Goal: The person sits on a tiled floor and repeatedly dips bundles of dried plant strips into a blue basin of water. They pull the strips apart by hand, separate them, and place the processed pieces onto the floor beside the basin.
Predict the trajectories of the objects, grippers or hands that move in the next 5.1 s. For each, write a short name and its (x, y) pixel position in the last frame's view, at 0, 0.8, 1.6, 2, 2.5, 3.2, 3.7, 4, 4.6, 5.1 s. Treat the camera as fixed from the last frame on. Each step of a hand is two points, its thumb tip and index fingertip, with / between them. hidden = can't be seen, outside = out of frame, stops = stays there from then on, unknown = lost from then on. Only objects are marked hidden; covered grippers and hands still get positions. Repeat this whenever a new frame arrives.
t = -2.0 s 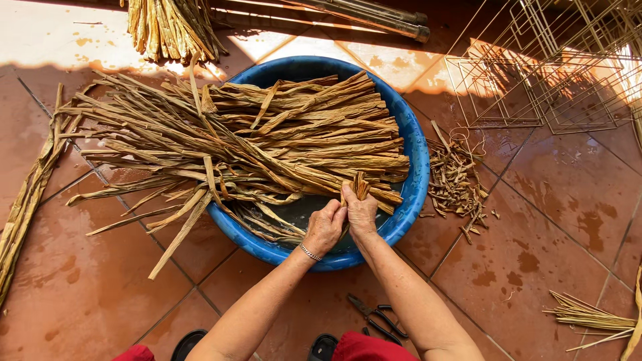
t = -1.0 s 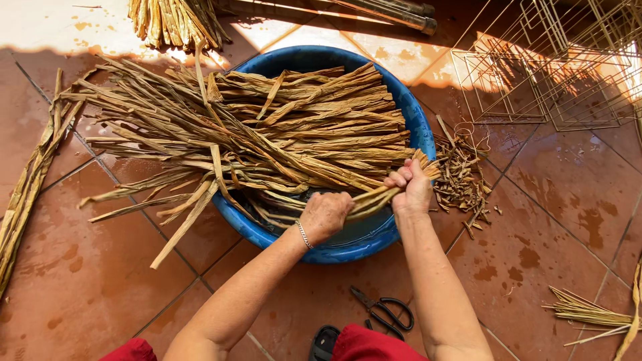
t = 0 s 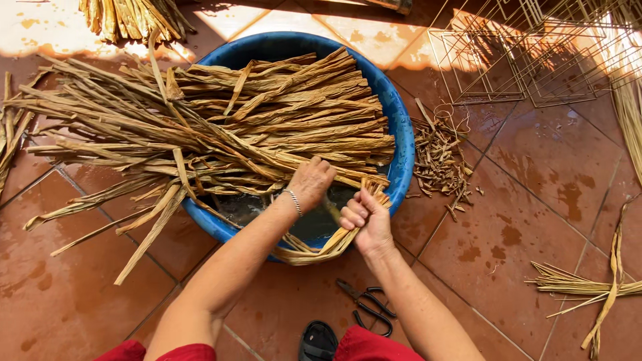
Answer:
thick bundle of dried plant strips: (316, 254) (333, 229) (340, 207) (360, 207) (358, 230) (357, 245) (342, 250) (337, 246) (354, 218) (366, 207)
left hand: (324, 181)/(330, 175) (341, 196)/(337, 197) (336, 208)/(324, 210) (316, 214)/(306, 215) (263, 215)/(263, 211) (324, 213)/(323, 211) (348, 185)/(350, 192) (353, 185)/(354, 181) (337, 211)/(326, 214) (302, 218)/(292, 222)
right hand: (367, 187)/(364, 199) (354, 179)/(353, 171) (375, 152)/(371, 160) (467, 172)/(459, 178) (440, 174)/(431, 186) (392, 180)/(388, 180) (355, 184)/(353, 176) (357, 178)/(357, 173) (416, 155)/(408, 159) (486, 175)/(478, 175)

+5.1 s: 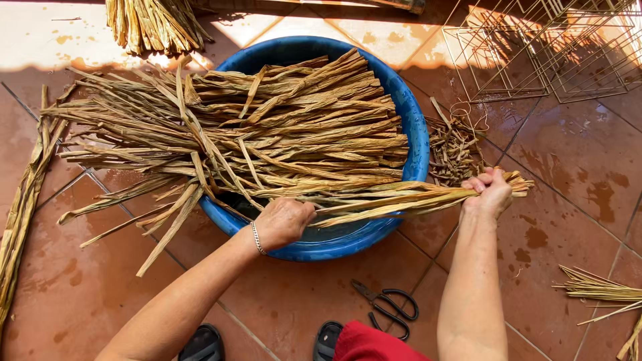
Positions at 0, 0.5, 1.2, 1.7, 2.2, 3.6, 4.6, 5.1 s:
thick bundle of dried plant strips: (376, 203) (333, 212) (329, 231) (335, 223) (341, 228) (337, 208) (337, 220) (342, 221)
left hand: (312, 213)/(303, 216) (270, 215)/(261, 210) (307, 205)/(307, 201) (336, 196)/(334, 200) (354, 183)/(353, 182) (299, 222)/(311, 188) (331, 183)/(336, 176) (327, 182)/(330, 175)
right hand: (500, 170)/(492, 170) (388, 166)/(386, 174) (339, 204)/(336, 193) (355, 172)/(353, 169) (359, 170)/(348, 171) (380, 159)/(382, 160) (412, 166)/(399, 182) (382, 174)/(386, 170)

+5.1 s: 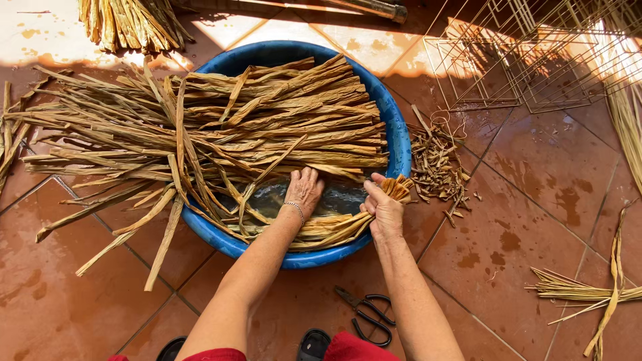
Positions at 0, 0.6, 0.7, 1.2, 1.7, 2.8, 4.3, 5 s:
thick bundle of dried plant strips: (329, 231) (327, 230) (330, 228) (324, 231) (354, 210) (320, 233) (349, 208) (345, 210)
left hand: (313, 190)/(316, 182) (322, 194)/(325, 196) (327, 198)/(329, 201) (346, 187)/(347, 190) (320, 227)/(311, 229) (310, 194)/(311, 193) (290, 224)/(287, 225) (335, 254)/(330, 172)
right hand: (369, 183)/(373, 178) (362, 178)/(363, 173) (360, 176)/(358, 171) (351, 178)/(341, 180) (440, 163)/(430, 167) (354, 180)/(357, 182) (444, 160)/(438, 165) (411, 162)/(404, 160)

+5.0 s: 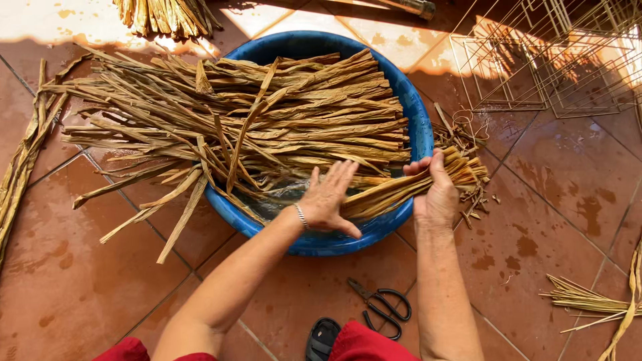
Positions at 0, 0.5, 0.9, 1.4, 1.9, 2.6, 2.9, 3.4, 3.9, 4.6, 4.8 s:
thick bundle of dried plant strips: (371, 199) (386, 196) (367, 190) (322, 196) (322, 173) (312, 175) (293, 184) (362, 197) (360, 173) (370, 133) (384, 135)
left hand: (358, 239)/(359, 161) (338, 206)/(341, 198) (298, 196)/(298, 191) (298, 214)/(295, 207) (305, 184)/(306, 178) (276, 187)/(277, 185) (245, 191)/(246, 188) (279, 202)/(276, 199) (333, 193)/(330, 128) (343, 166)/(340, 152) (344, 155)/(338, 144)
right hand: (441, 155)/(434, 153) (567, 176)/(537, 189) (561, 176)/(533, 184) (333, 203)/(323, 194) (336, 186)/(335, 159) (357, 172)/(356, 163) (353, 182)/(351, 176) (345, 206)/(340, 204) (377, 107)/(379, 105) (572, 36)/(556, 40) (562, 73)/(549, 74)

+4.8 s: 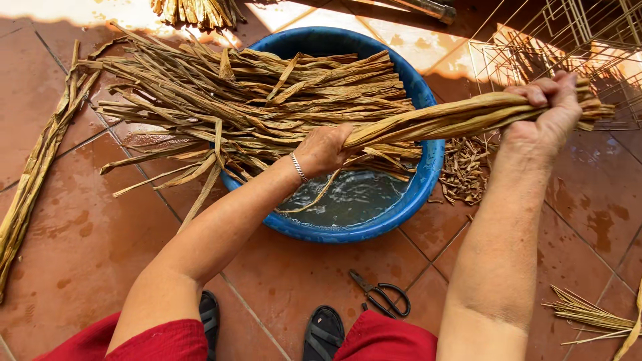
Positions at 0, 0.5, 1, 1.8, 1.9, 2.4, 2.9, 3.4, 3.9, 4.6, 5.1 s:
thick bundle of dried plant strips: (396, 127) (400, 139) (407, 66) (259, 69) (178, 30) outside (20, 170) (98, 74) stops
thin bunch of dried plant strips: (313, 202) (313, 202) (313, 202) (313, 202) (313, 202) (313, 202) (313, 202) (313, 202) (313, 202) (316, 195) (320, 191)
left hand: (356, 149)/(350, 137) (364, 151)/(358, 141) (364, 52)/(371, 19) (275, 98)/(269, 67) (199, 64)/(201, 21) (15, 186)/(1, 161) (19, 216)/(1, 201) (146, 81)/(140, 68) (271, 144)/(295, 132) (316, 185)/(329, 166) (340, 182)/(346, 187)
right hand: (576, 76)/(562, 77) (592, 126)/(575, 135) (550, 119)/(518, 115) (277, 181)/(259, 174) (271, 169)/(251, 154) (321, 174)/(315, 166) (339, 174)/(336, 164) (345, 201)/(350, 197) (337, 190)/(343, 187) (338, 186)/(346, 185) (346, 175)/(337, 176)

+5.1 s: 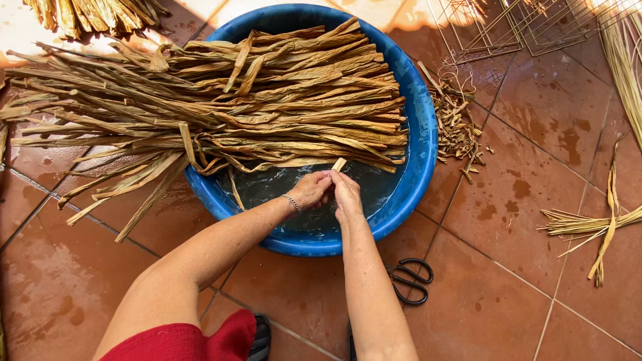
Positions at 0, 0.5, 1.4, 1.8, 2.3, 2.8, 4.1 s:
thin bunch of dried plant strips: (311, 196) (335, 202) (310, 199) (308, 200) (303, 213) (280, 195) (297, 196)
left hand: (328, 178)/(335, 181) (329, 209)/(321, 212) (310, 165)/(309, 159) (307, 178)/(310, 174) (323, 181)/(321, 188) (334, 193)/(330, 196) (273, 189)/(268, 186)
right hand: (333, 170)/(323, 173) (368, 165)/(366, 167) (360, 166)/(361, 163) (365, 172)/(368, 173) (331, 170)/(326, 170) (346, 168)/(343, 171) (373, 165)/(364, 166)

